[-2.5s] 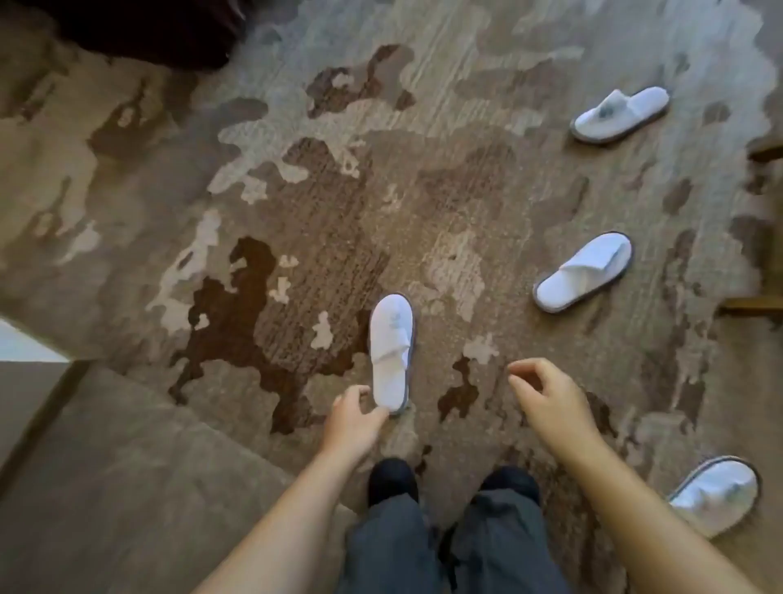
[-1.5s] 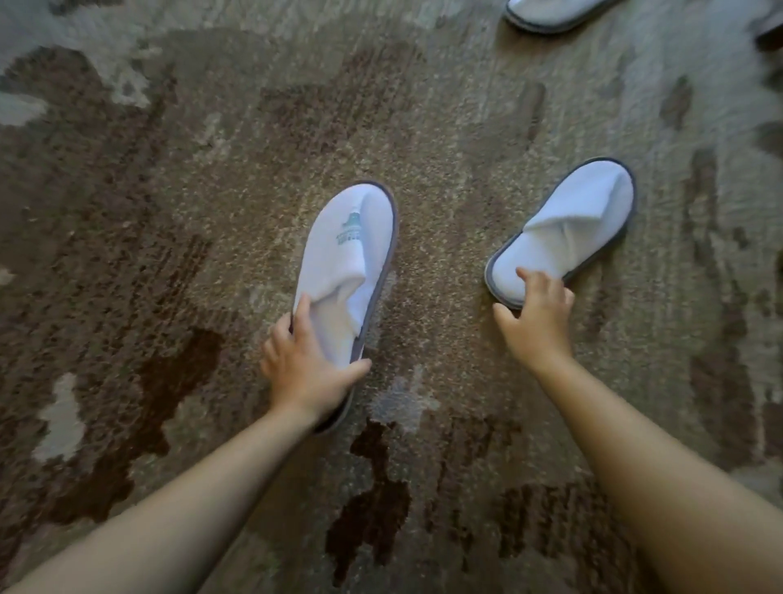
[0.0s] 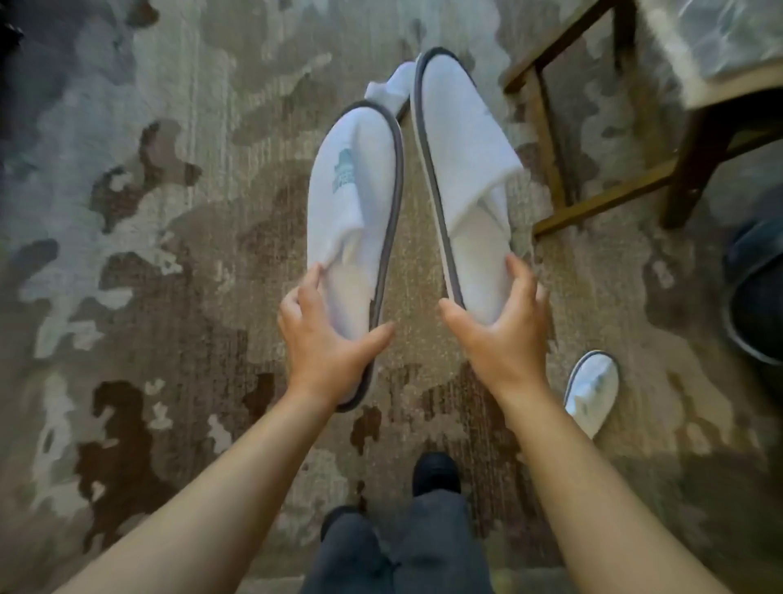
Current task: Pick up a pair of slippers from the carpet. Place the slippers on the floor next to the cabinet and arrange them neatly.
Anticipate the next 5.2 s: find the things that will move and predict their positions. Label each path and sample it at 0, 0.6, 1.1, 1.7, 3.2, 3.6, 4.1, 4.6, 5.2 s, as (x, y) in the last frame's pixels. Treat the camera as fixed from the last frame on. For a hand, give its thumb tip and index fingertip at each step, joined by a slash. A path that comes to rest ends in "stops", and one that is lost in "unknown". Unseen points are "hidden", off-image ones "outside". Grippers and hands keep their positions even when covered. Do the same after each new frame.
white slipper with green logo: (351, 245) hidden hidden hidden hidden outside outside outside outside
white slipper with green logo: (467, 202) hidden hidden hidden hidden outside outside outside outside

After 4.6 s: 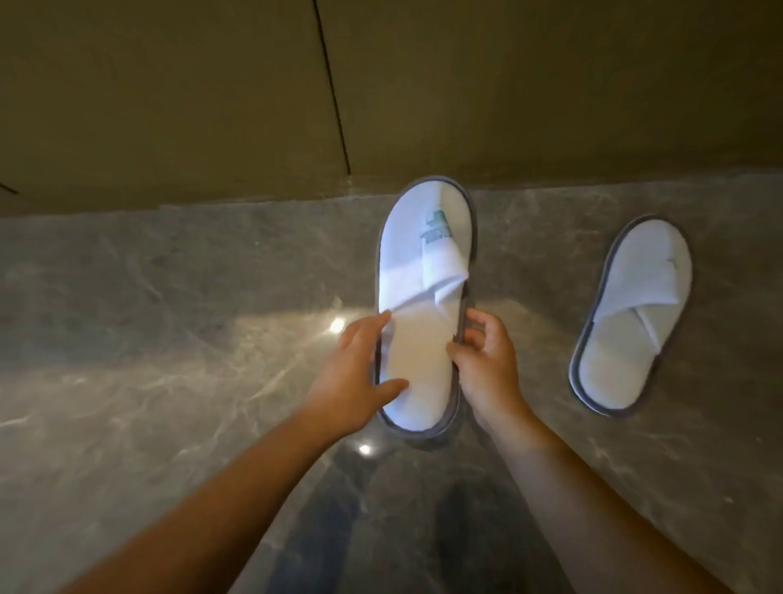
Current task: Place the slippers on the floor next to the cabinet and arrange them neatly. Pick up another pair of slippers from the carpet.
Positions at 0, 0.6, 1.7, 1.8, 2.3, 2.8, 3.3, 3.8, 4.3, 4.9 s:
white slipper with green logo: (425, 306) (379, 299) (363, 296) (363, 296) (363, 296) (363, 296) (363, 296) (363, 296) (363, 296) hidden
white slipper with green logo: (633, 315) (633, 315) (633, 315) (633, 315) (551, 298) (473, 291) (470, 288) hidden hidden hidden
left hand: (406, 380)/(388, 308) (326, 378)/(304, 315) (395, 368)/(382, 313) (394, 367)/(380, 316) (398, 367)/(383, 314) stops
right hand: (441, 335)/(455, 308) (336, 392)/(389, 319) (521, 363)/(581, 337) (539, 364)/(608, 339) (514, 383)/(569, 344) (448, 378)/(496, 331) (446, 373)/(494, 326) unknown

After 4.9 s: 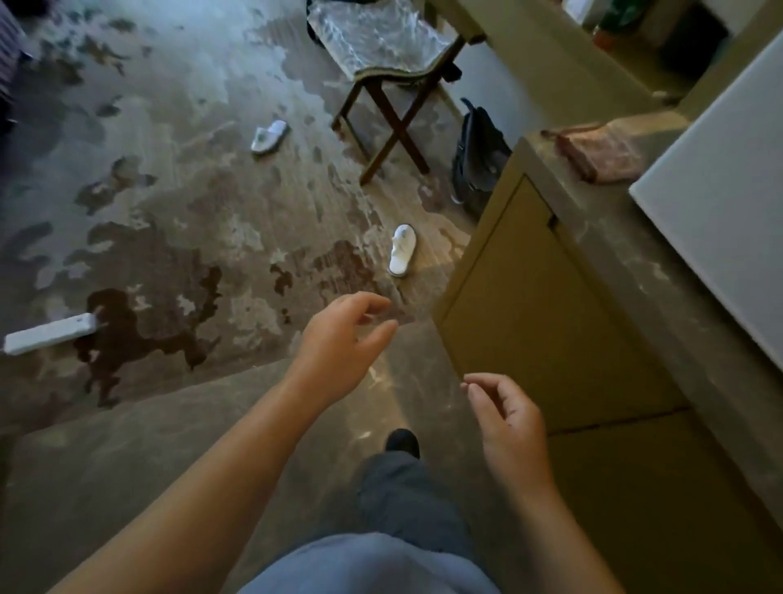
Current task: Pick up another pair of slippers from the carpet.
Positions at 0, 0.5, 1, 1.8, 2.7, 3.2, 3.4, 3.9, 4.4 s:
white slipper with green logo: (269, 136) (269, 136) (269, 136) (269, 136) (272, 135) (295, 130) (319, 145) (369, 200) (383, 221)
left hand: (394, 317)/(391, 296) (236, 170)/(235, 162) outside (209, 29)/(208, 31) (272, 154)/(262, 137) (286, 143)/(289, 131) (305, 157)/(314, 145) (349, 209)/(365, 193) (361, 232)/(374, 214)
right hand: (467, 383)/(456, 379) (303, 100)/(295, 94) (268, 25)/(260, 20) (250, 25)/(252, 27) (288, 169)/(298, 164) (304, 157)/(310, 158) (325, 173)/(333, 175) (371, 232)/(384, 237) (388, 264)/(412, 268)

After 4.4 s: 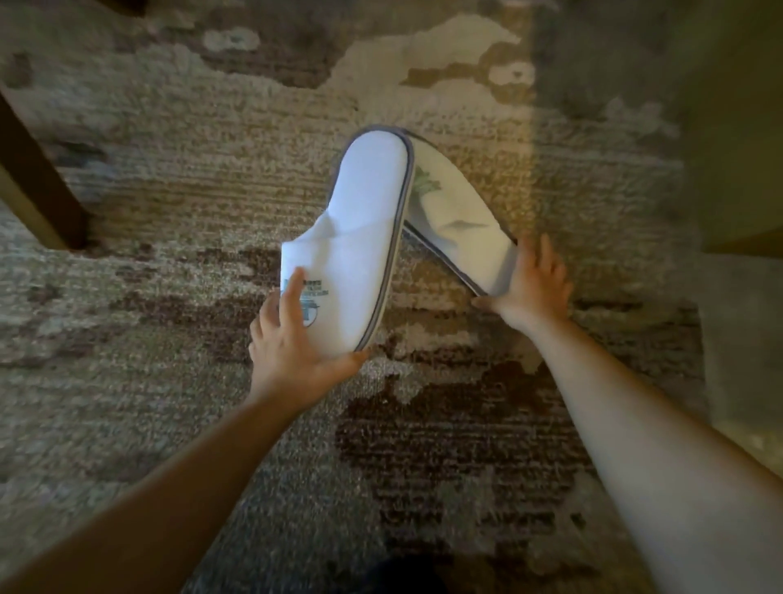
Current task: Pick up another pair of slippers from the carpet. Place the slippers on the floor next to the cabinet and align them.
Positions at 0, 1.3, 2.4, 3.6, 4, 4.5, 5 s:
white slipper with green logo: (351, 245) hidden hidden hidden hidden outside outside
white slipper with green logo: (459, 223) hidden hidden hidden hidden hidden outside

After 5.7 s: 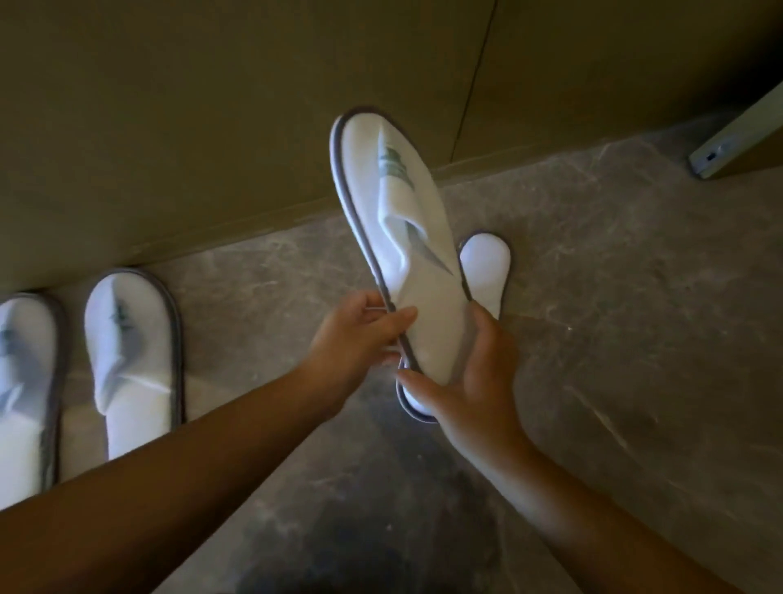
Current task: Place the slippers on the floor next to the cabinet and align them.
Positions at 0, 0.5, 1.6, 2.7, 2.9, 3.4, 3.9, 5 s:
white slipper with green logo: (485, 276) (485, 276) (485, 276) (505, 298) (493, 298) (349, 402) (246, 368) (244, 340)
white slipper with green logo: (404, 260) (289, 344) (390, 292) (405, 298) stops
left hand: (411, 311)/(410, 309) (285, 385)/(284, 367) (340, 391)/(318, 324) (423, 363)/(406, 295) (438, 318)/(401, 248) (354, 369)/(343, 337) (230, 374)/(216, 376) (296, 435)/(279, 373)
right hand: (387, 368)/(455, 296) (322, 400)/(334, 375) (376, 377)/(418, 317) (493, 395)/(558, 325) (517, 411)/(564, 312) (449, 448)/(433, 345) (328, 418)/(331, 356) (331, 416)/(332, 361)

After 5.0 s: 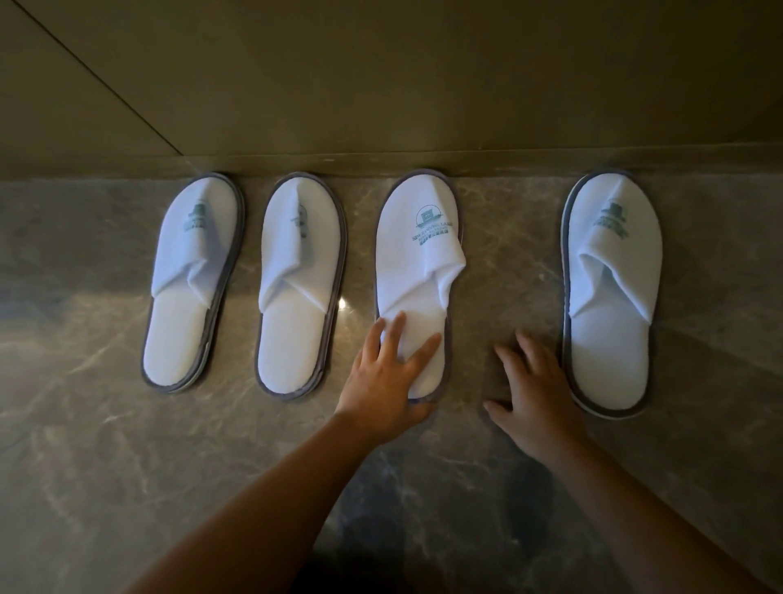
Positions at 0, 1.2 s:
white slipper with green logo: (611, 294) (551, 292)
right hand: (475, 395)/(491, 337) (519, 385)/(587, 333)

